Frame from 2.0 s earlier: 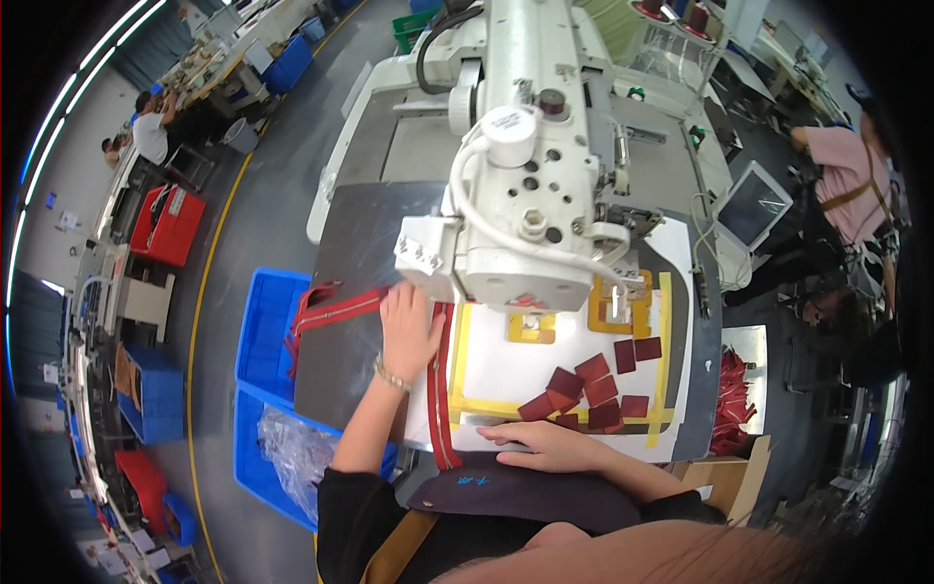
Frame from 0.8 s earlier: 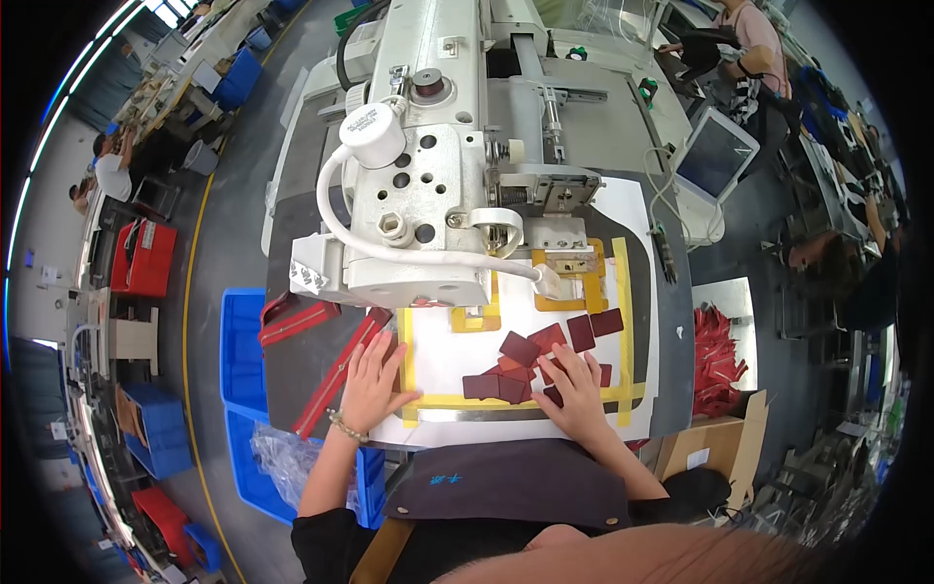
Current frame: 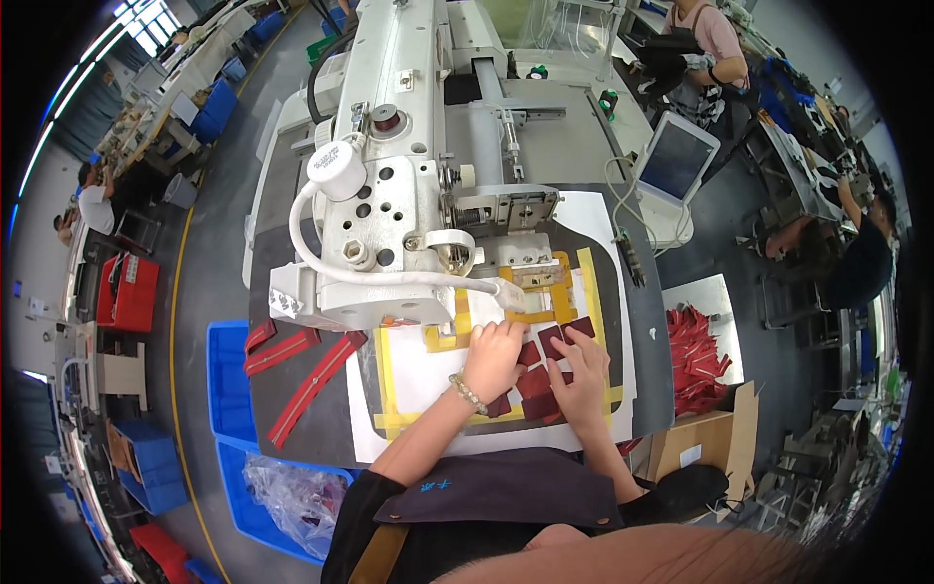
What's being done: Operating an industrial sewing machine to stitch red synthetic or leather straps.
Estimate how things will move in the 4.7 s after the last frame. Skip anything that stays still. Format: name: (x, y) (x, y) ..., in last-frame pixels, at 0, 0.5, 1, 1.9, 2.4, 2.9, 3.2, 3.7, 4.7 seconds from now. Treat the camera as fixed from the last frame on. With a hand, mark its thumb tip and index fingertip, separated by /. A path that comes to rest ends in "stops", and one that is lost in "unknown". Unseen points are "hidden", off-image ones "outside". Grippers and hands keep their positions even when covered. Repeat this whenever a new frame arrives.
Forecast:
dark red leather patch: (527, 353) (535, 360) (505, 367) (492, 358) (492, 357) (494, 357) (494, 356) (494, 356) (483, 361)
left hand: (521, 366)/(523, 334) (529, 372)/(530, 355) (502, 387)/(496, 378) (488, 362)/(476, 364) (487, 362)/(475, 368) (489, 365)/(483, 373) (488, 365)/(481, 374) (487, 364)/(482, 375) (474, 387)/(465, 394)
right hand: (554, 364)/(559, 340) (547, 364)/(548, 367) (512, 371)/(516, 375) (495, 368)/(498, 363) (498, 368)/(499, 367) (500, 367)/(502, 367) (500, 368)/(500, 365) (499, 368)/(500, 366) (483, 390)/(493, 392)

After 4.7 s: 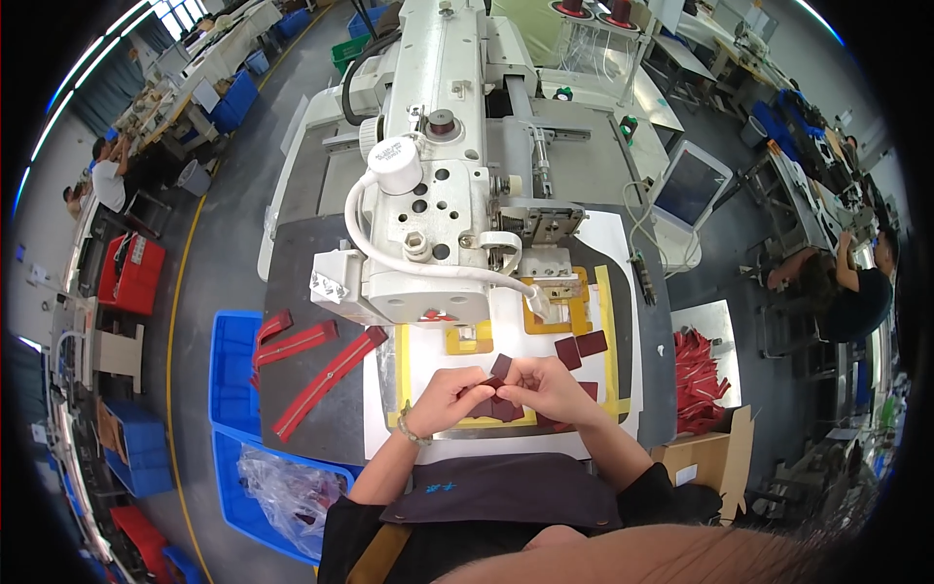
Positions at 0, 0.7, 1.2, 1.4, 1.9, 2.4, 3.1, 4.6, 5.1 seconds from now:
red zipper strap: hidden hidden hidden hidden hidden hidden hidden (707, 398) (733, 382)
dark red leather patch: (501, 366) (498, 364) (483, 366) (469, 338) stops
dark red leather patch: (492, 384) (482, 378) (470, 374) (508, 369) stops
left hand: (491, 390)/(481, 397) (477, 372)/(471, 382) (466, 366)/(461, 374) (460, 357)/(454, 354) (468, 368)/(461, 340) (462, 363)/(460, 338) (455, 368)/(462, 343) (454, 383)/(468, 366) (458, 396)/(470, 380)
right hand: (500, 393)/(509, 396) (486, 382)/(494, 388) (476, 374)/(486, 381) (470, 339)/(480, 350) (469, 327)/(476, 339) (477, 338)/(484, 333) (495, 356)/(477, 342) (734, 396)/(732, 398) (761, 389)/(763, 385)

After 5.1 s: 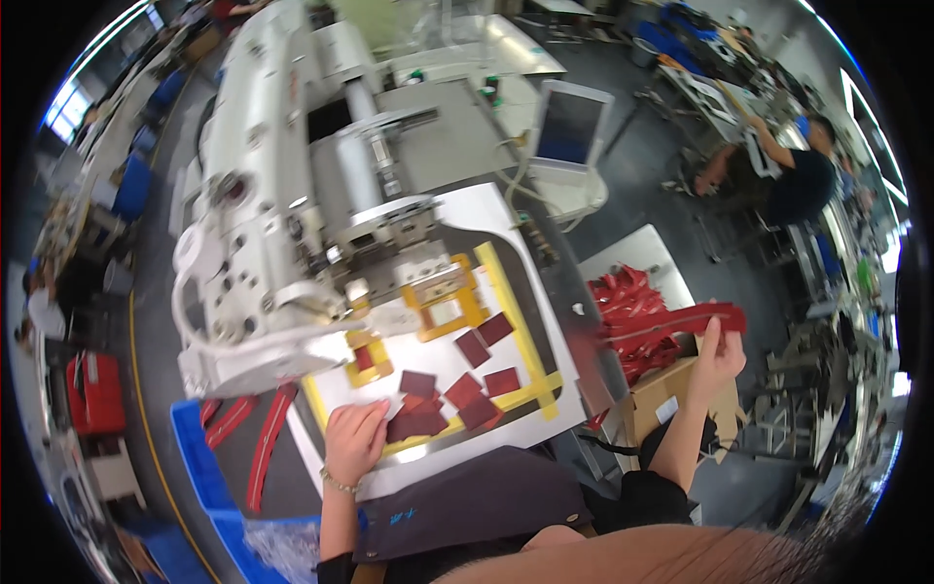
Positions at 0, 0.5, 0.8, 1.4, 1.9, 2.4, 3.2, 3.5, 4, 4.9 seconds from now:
red zipper strap: (674, 320) (476, 365) (452, 381) (459, 382) (453, 353) (439, 329) (443, 328) (444, 327) (471, 318) (487, 315)
red zipper strap: (674, 330) (478, 380) (448, 396) (457, 396) (440, 397) stops
left hand: (383, 422)/(386, 404) (370, 430)/(369, 415) (380, 419)/(373, 400) (409, 417)/(408, 400) (412, 386)/(418, 359) (444, 396)/(413, 357) (442, 396)/(421, 361) (438, 417)/(432, 396) (425, 406)/(404, 370) (426, 416)/(407, 390)
right hand: (709, 318)/(711, 313) (428, 419)/(417, 398) (466, 389)/(455, 372) (516, 357)/(515, 351) (503, 321)/(498, 317) (495, 297)/(490, 295) (430, 316)/(420, 307) (410, 314)/(403, 312) (442, 349)/(416, 347) (444, 356)/(418, 354)

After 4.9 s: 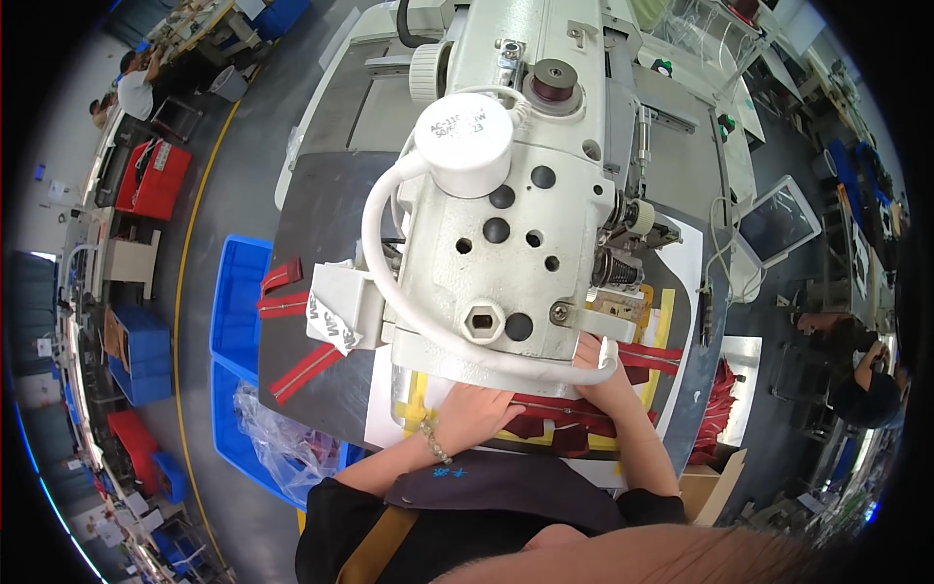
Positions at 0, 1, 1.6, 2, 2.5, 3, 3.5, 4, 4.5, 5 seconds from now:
red zipper strap: (630, 355) (638, 354) (647, 358) (646, 358) (645, 358) (650, 359) (648, 358) (649, 360) (637, 355) (640, 355)
left hand: (519, 410)/(517, 377) (524, 412)/(514, 385) (527, 407)/(528, 380) (526, 408)/(528, 383) (527, 407)/(524, 383) (523, 411)/(528, 385) (521, 410)/(527, 388) (523, 409)/(532, 386) (518, 392)/(520, 371) (483, 359)/(493, 337)
right hand: (568, 364)/(547, 349) (566, 364)/(545, 347) (562, 373)/(552, 353) (560, 369)/(554, 346) (562, 371)/(556, 344) (560, 374)/(551, 347) (563, 367)/(548, 345) (561, 374)/(552, 348) (537, 366)/(533, 348) (537, 363)/(535, 351)

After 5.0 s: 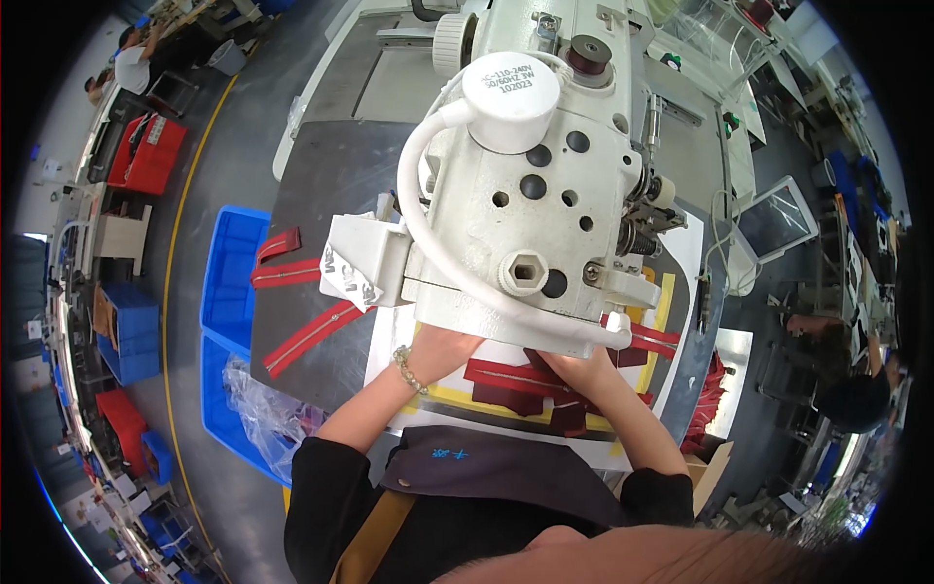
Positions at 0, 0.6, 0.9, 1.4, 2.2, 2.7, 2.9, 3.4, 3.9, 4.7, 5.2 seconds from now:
red zipper strap: (642, 337) (640, 335) (632, 333) (624, 331) (623, 330) (619, 330) (616, 328) (615, 328) (615, 328) (610, 324) (604, 322)
left hand: (484, 335)/(495, 313) (477, 341)/(489, 320) (484, 332)/(494, 303) (483, 320)/(501, 295) (474, 329)/(493, 314) (488, 328)/(495, 305) (487, 327)/(496, 309) (484, 326)/(488, 304) (481, 326)/(488, 309) (480, 326)/(487, 303) (469, 328)/(481, 302)
right hand: (539, 341)/(538, 327) (541, 342)/(535, 327) (538, 343)/(534, 328) (534, 345)/(532, 331) (540, 340)/(531, 328) (529, 341)/(521, 325) (527, 344)/(520, 325) (524, 343)/(520, 323) (524, 341)/(519, 315) (523, 339)/(520, 318) (515, 345)/(511, 320)

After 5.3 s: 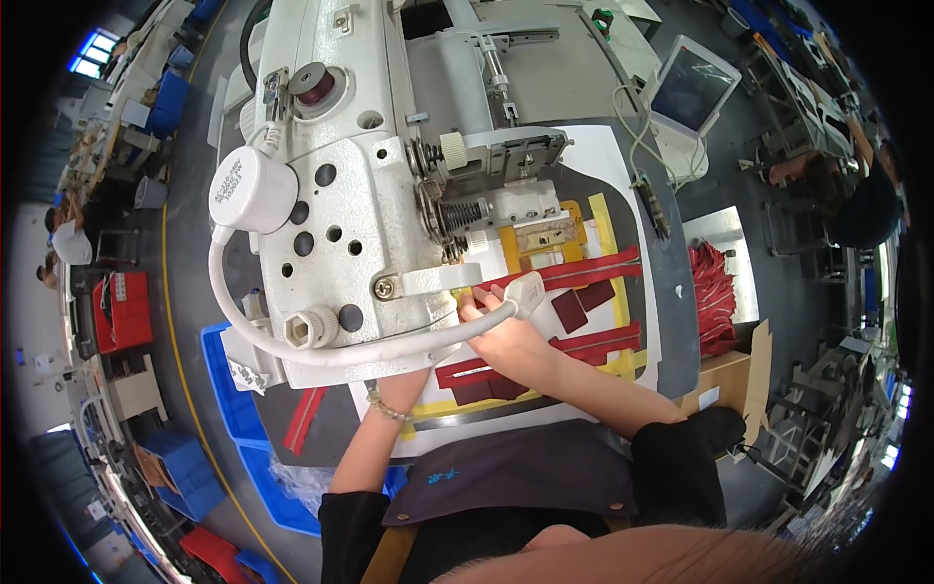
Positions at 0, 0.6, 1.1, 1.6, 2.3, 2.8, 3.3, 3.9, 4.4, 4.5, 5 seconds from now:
red zipper strap: (555, 276) (556, 272) (553, 256) (551, 257) (559, 278) (543, 282) (543, 292) (554, 301) (540, 329) (541, 332) (475, 389)
dark red leather patch: hidden hidden hidden hidden hidden hidden (472, 314) (463, 308) (471, 335) (471, 326) (441, 346)
left hand: (439, 340)/(436, 313) (422, 335)/(414, 312) unknown
right hand: (480, 338)/(465, 317) (487, 333)/(469, 320) (487, 318)/(460, 304) (483, 317)/(458, 300) (479, 309)/(470, 298) (495, 289)/(499, 245) (493, 321)/(497, 291) (466, 310)/(476, 305) (525, 344)/(548, 333) (542, 344)/(566, 338) (492, 462)/(518, 452)

